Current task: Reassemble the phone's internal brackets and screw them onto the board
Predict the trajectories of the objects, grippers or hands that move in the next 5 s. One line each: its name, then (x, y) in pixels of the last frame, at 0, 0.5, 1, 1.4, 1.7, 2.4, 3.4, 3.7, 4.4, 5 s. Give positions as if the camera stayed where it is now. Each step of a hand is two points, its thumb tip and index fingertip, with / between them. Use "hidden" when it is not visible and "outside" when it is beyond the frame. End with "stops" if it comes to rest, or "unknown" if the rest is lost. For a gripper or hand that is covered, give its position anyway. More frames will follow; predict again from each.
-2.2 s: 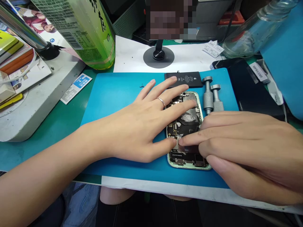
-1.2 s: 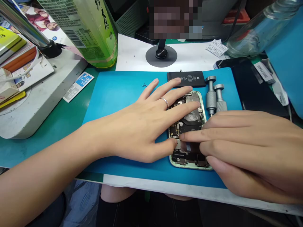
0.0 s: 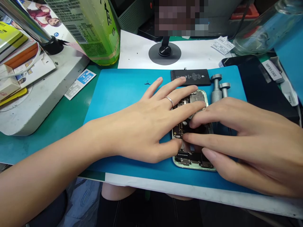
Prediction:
left hand: (179, 140)/(208, 111) (179, 142)/(211, 115) (181, 142)/(213, 116) (182, 142)/(210, 116) (181, 142)/(209, 114) (181, 142)/(205, 110) (181, 143)/(207, 115) (182, 144)/(211, 112) (183, 144)/(210, 111) (184, 145)/(212, 113)
right hand: (209, 144)/(208, 149) (211, 146)/(196, 145) (211, 142)/(194, 144) (210, 139)/(187, 145) (210, 139)/(185, 144) (209, 140)/(188, 146) (217, 133)/(198, 138) (213, 140)/(195, 142) (210, 142)/(192, 144) (210, 143)/(191, 143)

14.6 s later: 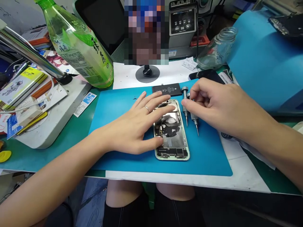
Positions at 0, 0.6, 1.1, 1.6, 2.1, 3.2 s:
right hand: (182, 101)/(193, 101) (178, 132)/(174, 132) (177, 141)/(168, 141) (176, 141)/(169, 140) (176, 140)/(168, 139) (175, 140)/(168, 137)

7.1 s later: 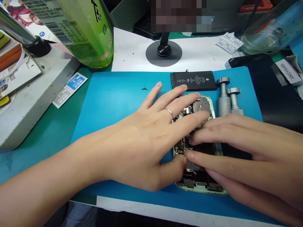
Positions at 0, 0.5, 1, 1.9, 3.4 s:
left hand: (179, 152)/(212, 121) (181, 150)/(209, 117) (189, 159)/(211, 117) (192, 163)/(222, 118) (191, 163)/(217, 112)

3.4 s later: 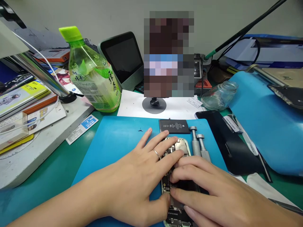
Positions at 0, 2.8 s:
left hand: (171, 199)/(187, 153) (163, 180)/(184, 159)
right hand: (181, 203)/(173, 191) (187, 196)/(175, 195)

